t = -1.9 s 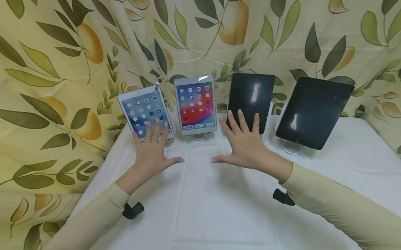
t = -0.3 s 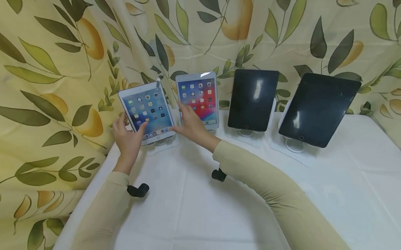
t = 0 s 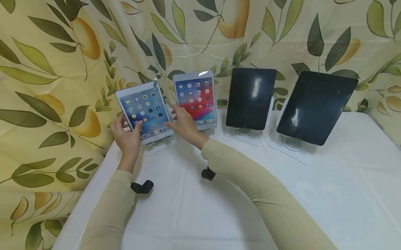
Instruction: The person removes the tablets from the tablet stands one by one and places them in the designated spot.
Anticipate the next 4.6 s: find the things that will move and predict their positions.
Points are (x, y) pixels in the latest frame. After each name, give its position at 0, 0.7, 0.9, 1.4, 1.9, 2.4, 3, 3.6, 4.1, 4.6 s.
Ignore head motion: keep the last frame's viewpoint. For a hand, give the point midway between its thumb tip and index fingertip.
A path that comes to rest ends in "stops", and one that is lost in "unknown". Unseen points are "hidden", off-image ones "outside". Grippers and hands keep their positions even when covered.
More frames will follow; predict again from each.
white tablet with blue screen: (145, 111) (145, 113) (146, 114) (146, 114) (155, 120) (159, 130) (167, 150) (171, 165) (172, 175) (171, 177)
left hand: (140, 117) (138, 121) (138, 122) (138, 122) (144, 125) (144, 133) (153, 149) (158, 163) (160, 170) (162, 172)
right hand: (174, 115) (172, 109) (174, 110) (177, 108) (186, 115) (191, 126) (196, 145) (198, 160) (198, 168) (197, 172)

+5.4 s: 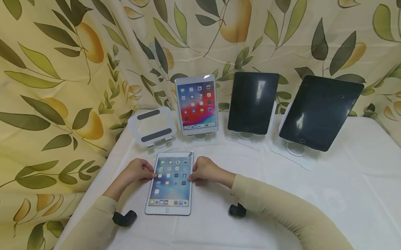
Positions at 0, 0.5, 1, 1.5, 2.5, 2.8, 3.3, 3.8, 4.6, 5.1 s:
white tablet with red screen: (197, 104) (197, 104) (197, 104) (197, 104) (197, 104) (197, 105) (198, 106) (202, 106) (216, 124) (225, 145)
left hand: (162, 174) (167, 161) (176, 142) (182, 122) (190, 107) (190, 107) (190, 108) (191, 108) (202, 125) (207, 145)
right hand: (198, 178) (204, 164) (208, 146) (216, 120) (219, 101) (219, 102) (221, 102) (226, 103) (245, 121) (254, 139)

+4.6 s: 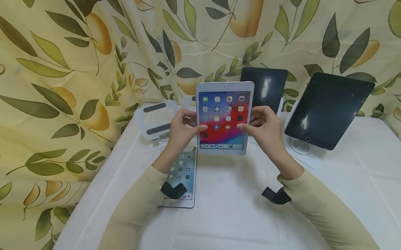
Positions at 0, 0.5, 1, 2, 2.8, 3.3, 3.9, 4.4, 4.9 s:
white tablet with red screen: (224, 119) (231, 140) (233, 159) (227, 173) (225, 175) stops
left hand: (208, 119) (214, 139) (216, 158) (213, 165) (211, 166) (212, 167) (215, 157) (226, 137) (238, 121)
right hand: (252, 116) (260, 135) (262, 155) (255, 167) (250, 169) (250, 170) (256, 163) (268, 147) (284, 131)

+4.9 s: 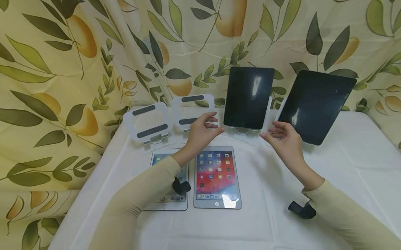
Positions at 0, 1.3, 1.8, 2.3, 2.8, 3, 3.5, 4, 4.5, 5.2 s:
black tablet: (249, 98) (249, 98) (249, 98) (250, 99) (253, 99) (255, 100) (264, 105) (276, 115) (286, 135) (282, 163)
left hand: (228, 121) (239, 96) (239, 97) (237, 96) (239, 96) (239, 97) (246, 102) (256, 115) (265, 133) (265, 159)
right hand: (273, 129) (273, 98) (271, 97) (272, 99) (277, 99) (279, 101) (290, 106) (305, 119) (317, 137) (312, 161)

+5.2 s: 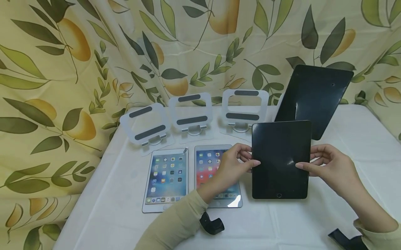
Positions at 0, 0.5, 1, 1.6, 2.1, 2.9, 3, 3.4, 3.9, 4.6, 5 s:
black tablet: (281, 160) (277, 167) (274, 168) (269, 169) (268, 170) stops
left hand: (263, 156) (261, 162) (258, 163) (252, 164) (249, 165) (247, 168) (246, 168) (250, 161) (257, 149) (263, 117) (274, 107)
right hand: (310, 157) (303, 165) (299, 166) (292, 165) (289, 165) (288, 167) (288, 167) (289, 164) (294, 155) (323, 125) (339, 112)

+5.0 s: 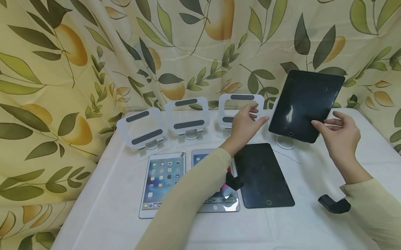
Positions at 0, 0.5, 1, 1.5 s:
left hand: (269, 111) (285, 113) (287, 112) (284, 111)

